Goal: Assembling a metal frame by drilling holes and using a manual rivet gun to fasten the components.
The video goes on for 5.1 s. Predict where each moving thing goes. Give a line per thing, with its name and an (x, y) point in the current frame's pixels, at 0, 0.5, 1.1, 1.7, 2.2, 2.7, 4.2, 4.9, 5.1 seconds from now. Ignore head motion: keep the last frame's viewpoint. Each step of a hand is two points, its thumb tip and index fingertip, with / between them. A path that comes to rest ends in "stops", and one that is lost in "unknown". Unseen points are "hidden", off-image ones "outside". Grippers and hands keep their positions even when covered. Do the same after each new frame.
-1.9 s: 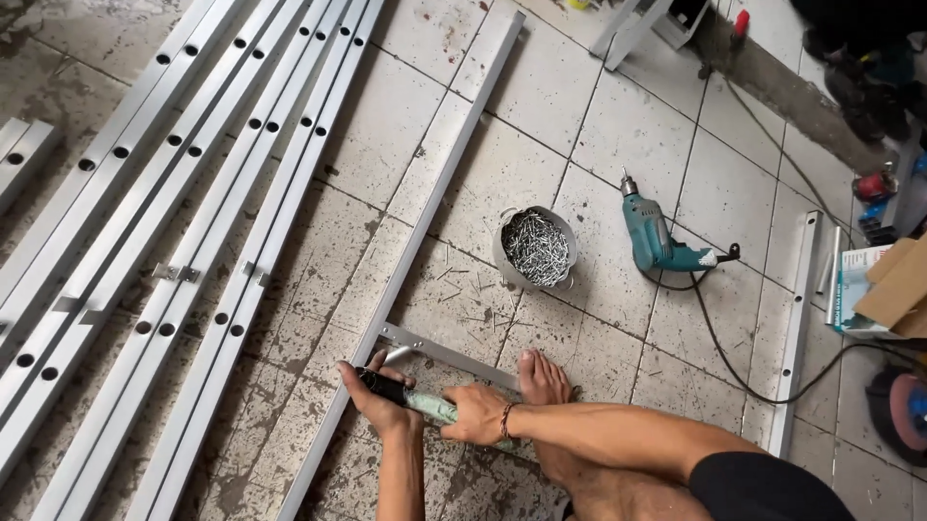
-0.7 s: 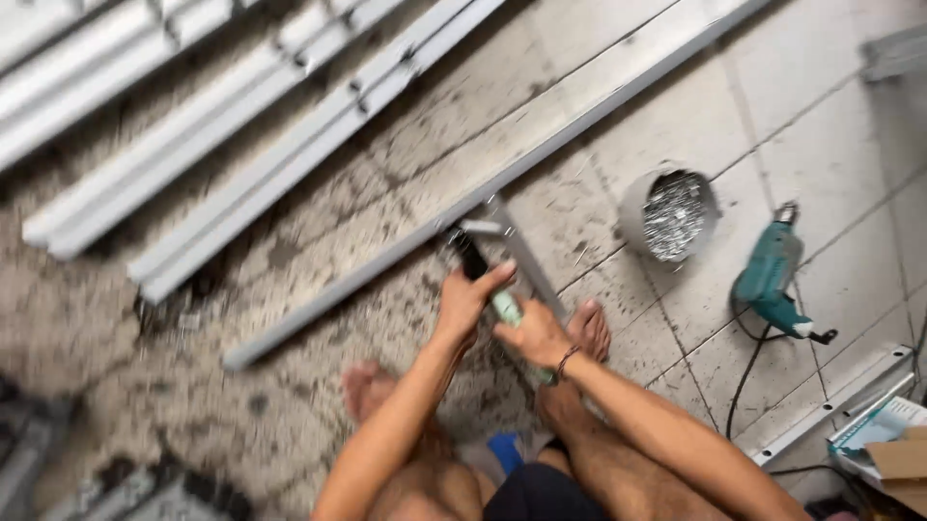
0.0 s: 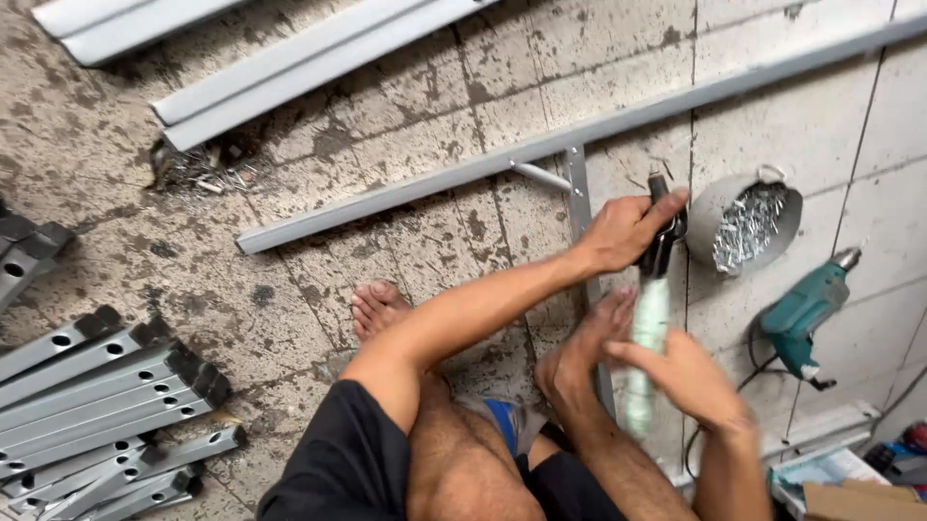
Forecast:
manual rivet gun with taped handles: (655, 282) (828, 451) (773, 456) (760, 368) (740, 348) (718, 285) (589, 284) (502, 272) (511, 278)
small silver blind rivet: hidden hidden hidden (802, 263) (778, 267) (753, 215) hidden hidden hidden
left hand: (681, 199)/(656, 243) (718, 262)/(720, 250) (678, 200)/(673, 203) (786, 262)/(797, 258) (771, 260)/(788, 259) (771, 203)/(761, 194) (542, 202)/(500, 159) (473, 209)/(451, 192) (482, 215)/(459, 194)
right hand: (597, 346)/(629, 374) (812, 510)/(839, 448) (596, 278)/(593, 276) (787, 375)/(729, 350) (756, 343)/(710, 336) (689, 294)/(681, 290) (558, 310)/(557, 278) (479, 296)/(488, 281) (481, 300)/(498, 286)

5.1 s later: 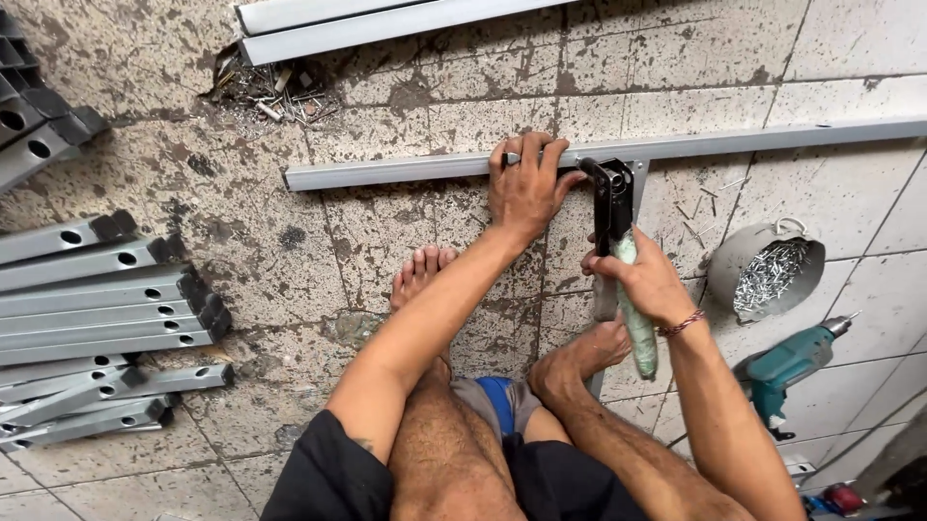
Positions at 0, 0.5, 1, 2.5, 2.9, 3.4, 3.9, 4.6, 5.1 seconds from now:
manual rivet gun with taped handles: (617, 249) (637, 229) (624, 245) (635, 243) (661, 253) (645, 230) (663, 215) (819, 447) outside
left hand: (585, 172)/(564, 143) (627, 190)/(617, 200) (629, 160)/(630, 193) (636, 155)/(664, 192) (666, 168)/(683, 198) (663, 127)/(685, 161) (692, 101)/(718, 149) (717, 235)/(744, 238) (757, 171)/(744, 166)
right hand: (579, 267)/(594, 255) (602, 248)/(617, 242) (593, 289)/(613, 281) (610, 305)/(609, 297) (669, 324)/(666, 326) (620, 291)/(624, 286) (616, 256)/(625, 264) (874, 495)/(837, 447) outside/(666, 507)

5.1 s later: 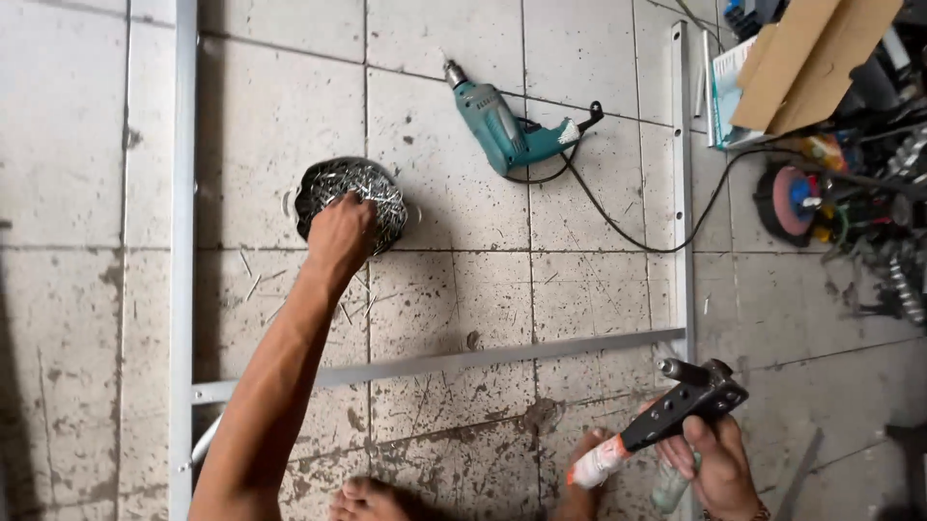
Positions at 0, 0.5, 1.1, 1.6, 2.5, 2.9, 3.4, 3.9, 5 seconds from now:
manual rivet gun with taped handles: (666, 423) (655, 431) (623, 442) (725, 450) (758, 471) (766, 501) (705, 421) (683, 420) (579, 361)
small silver blind rivet: hidden hidden hidden (888, 455) (902, 455) (895, 466) hidden hidden (598, 312)
left hand: (362, 212)/(359, 220) (341, 204)/(339, 199) (373, 197)/(379, 193) (874, 465)/(878, 461) (898, 450)/(897, 447) (877, 448)/(882, 452) (759, 381)/(725, 362) (706, 353)/(697, 353) (549, 282)/(553, 254)
right hand: (693, 421)/(652, 412) (699, 432)/(675, 444) (679, 463)/(656, 471) (815, 477)/(753, 449) (829, 476)/(786, 460) (823, 510)/(790, 488) (703, 438)/(704, 415) (687, 410)/(683, 399) (591, 356)/(609, 343)

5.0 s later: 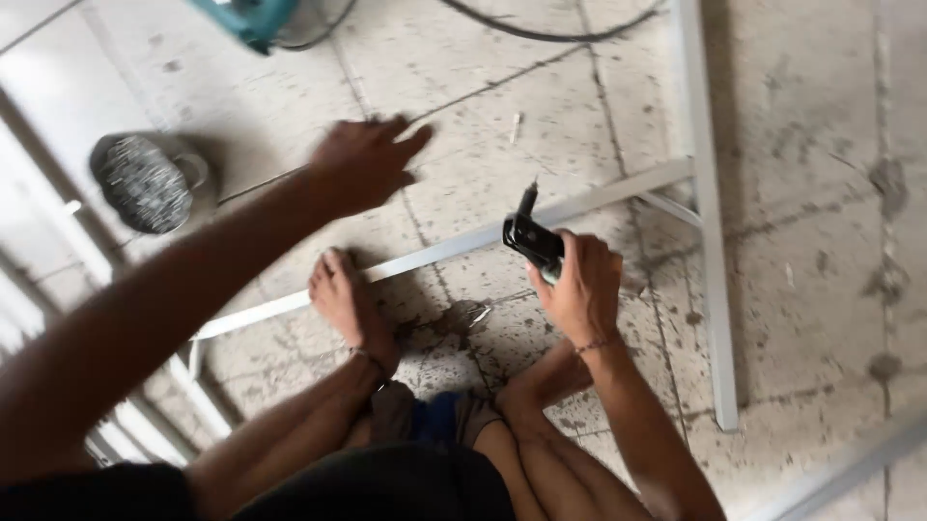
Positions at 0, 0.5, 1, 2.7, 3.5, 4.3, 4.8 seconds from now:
manual rivet gun with taped handles: (542, 252) (429, 157) (513, 133) stops
teal corded electric drill: (249, 19) (249, 19) outside (671, 299) (753, 295) (751, 325) (734, 244)
small silver blind rivet: (536, 179) (345, 148) hidden hidden hidden hidden hidden
left hand: (413, 174)/(419, 117) (78, 242)/(70, 233) (308, 15)/outside (731, 265)/(710, 220) (866, 128)/(833, 167) (640, 163)/(718, 103) (649, 161)/(705, 107)
right hand: (529, 257)/(555, 231) (414, 183)/(396, 139) (433, 216)/(427, 167) (762, 372)/(734, 369) (837, 373)/(789, 390) (746, 366)/(781, 326) (711, 281)/(776, 239)

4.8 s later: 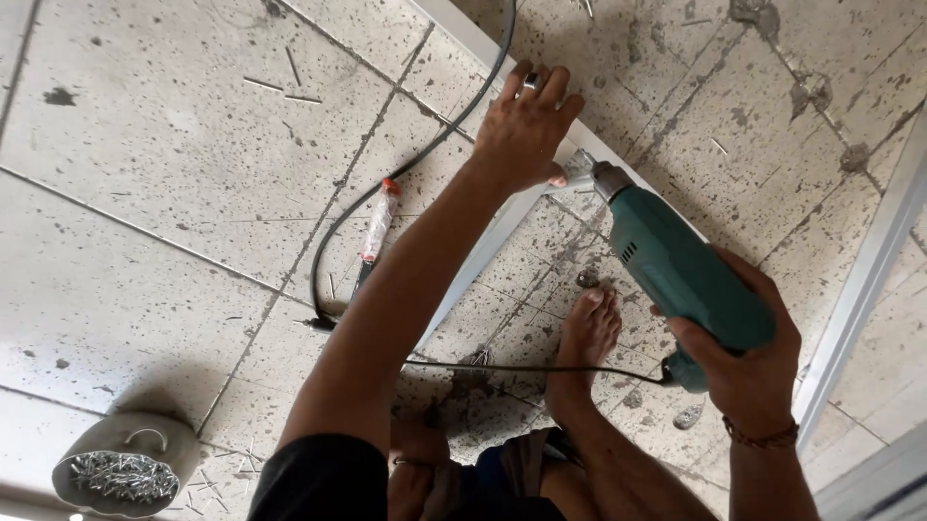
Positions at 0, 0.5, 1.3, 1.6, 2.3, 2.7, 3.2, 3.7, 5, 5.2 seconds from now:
teal corded electric drill: (681, 272) (664, 253) (656, 256) (655, 274) (622, 300) (611, 292) (616, 289) (622, 285) (673, 256) (681, 288)
left hand: (556, 178)/(573, 102) (555, 183)/(579, 101) (595, 220)/(627, 149) (594, 231)/(621, 153) (586, 157)/(593, 146) (589, 154)/(598, 144) (589, 157)/(599, 146) (584, 168)/(603, 140) (578, 177)/(599, 110) (553, 190)/(599, 96)
right hand: (679, 332)/(720, 257) (659, 317)/(699, 238) (660, 312)/(682, 244) (658, 340)/(677, 242) (613, 345)/(648, 275) (600, 338)/(637, 269) (609, 335)/(645, 265) (614, 334)/(648, 259) (676, 325)/(708, 238) (677, 358)/(709, 270)

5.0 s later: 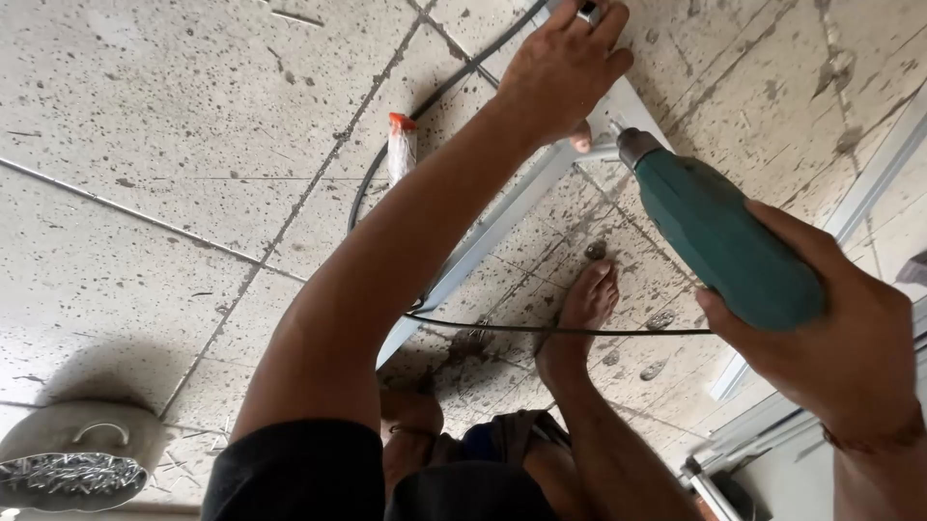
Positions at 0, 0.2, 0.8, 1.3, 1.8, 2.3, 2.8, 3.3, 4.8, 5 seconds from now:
teal corded electric drill: (717, 232) (720, 268) (681, 255) (666, 232) (663, 219) (664, 234) (679, 263) (655, 262) (686, 243) (799, 285)
left hand: (583, 138)/(618, 60) (553, 150)/(622, 43) (555, 145)/(624, 29) (563, 121)/(611, 52) (586, 62)/(607, 50) (566, 83)/(615, 45) (590, 66)/(619, 52) (590, 77)/(623, 49) (571, 120)/(636, 44) (566, 160)/(648, 39)
right hand: (712, 309)/(764, 213) (709, 344)/(757, 248) (682, 323)/(715, 231) (675, 296)/(702, 202) (670, 276)/(693, 184) (671, 306)/(698, 201) (677, 330)/(710, 237) (661, 325)/(688, 235) (698, 318)/(723, 215) (785, 346)/(839, 259)

